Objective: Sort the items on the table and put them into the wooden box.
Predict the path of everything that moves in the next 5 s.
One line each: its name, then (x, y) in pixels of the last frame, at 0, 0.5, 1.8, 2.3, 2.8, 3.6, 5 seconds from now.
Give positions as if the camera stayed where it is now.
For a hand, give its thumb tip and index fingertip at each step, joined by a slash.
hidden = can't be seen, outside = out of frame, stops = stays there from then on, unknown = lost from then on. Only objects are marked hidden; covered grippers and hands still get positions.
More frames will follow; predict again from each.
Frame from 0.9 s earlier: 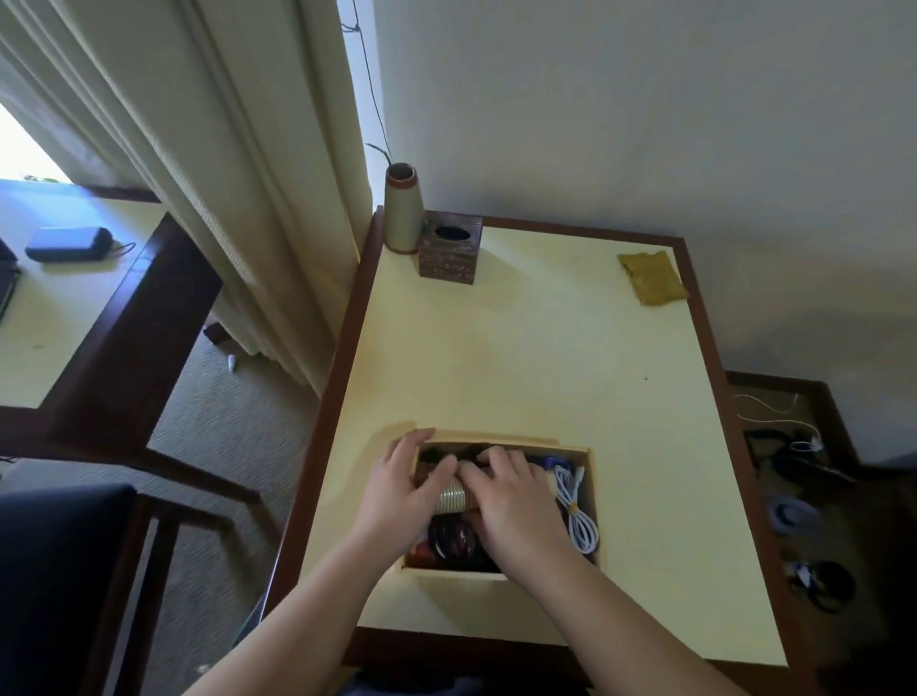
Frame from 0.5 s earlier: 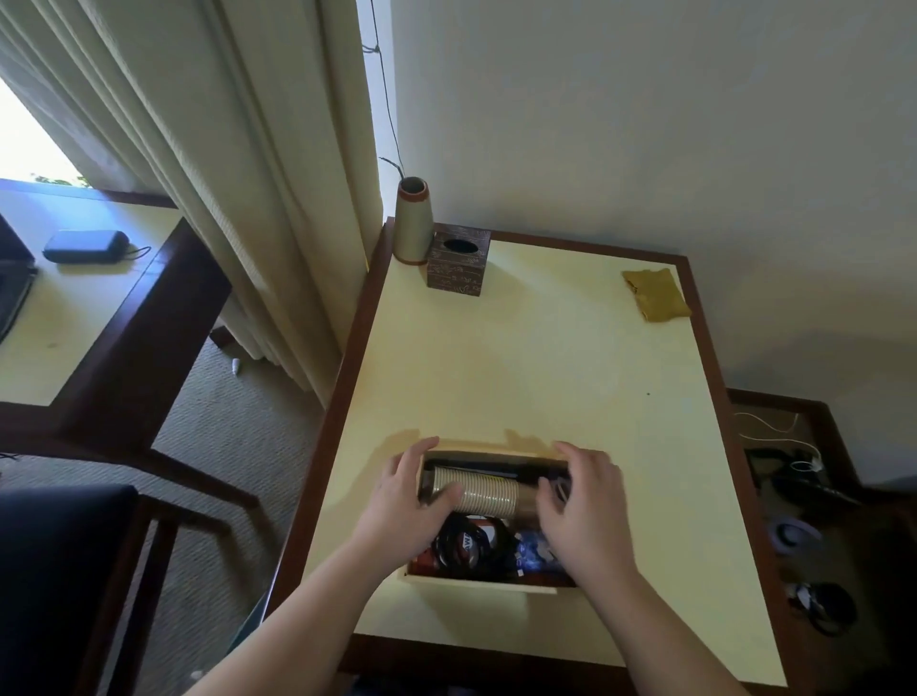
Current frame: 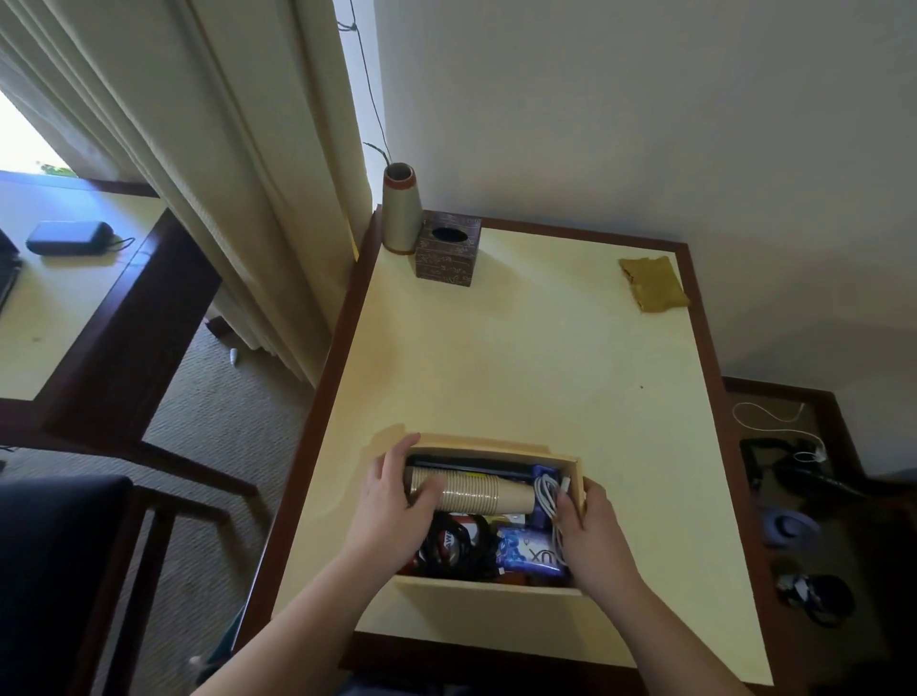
wooden box: (487, 519) (488, 519) (558, 269) (553, 245) (557, 235) stops
left hand: (440, 472)/(421, 431) (428, 464)/(386, 430) (513, 242)/(496, 248) (523, 223)/(484, 217) (508, 274)/(491, 250) (443, 263)/(422, 238) (458, 277)/(465, 234)
right hand: (561, 489)/(563, 483) (565, 493)/(565, 483) (622, 248)/(618, 260) (615, 223)/(609, 238) (599, 260)/(604, 252) (457, 283)/(468, 239) (509, 262)/(504, 248)

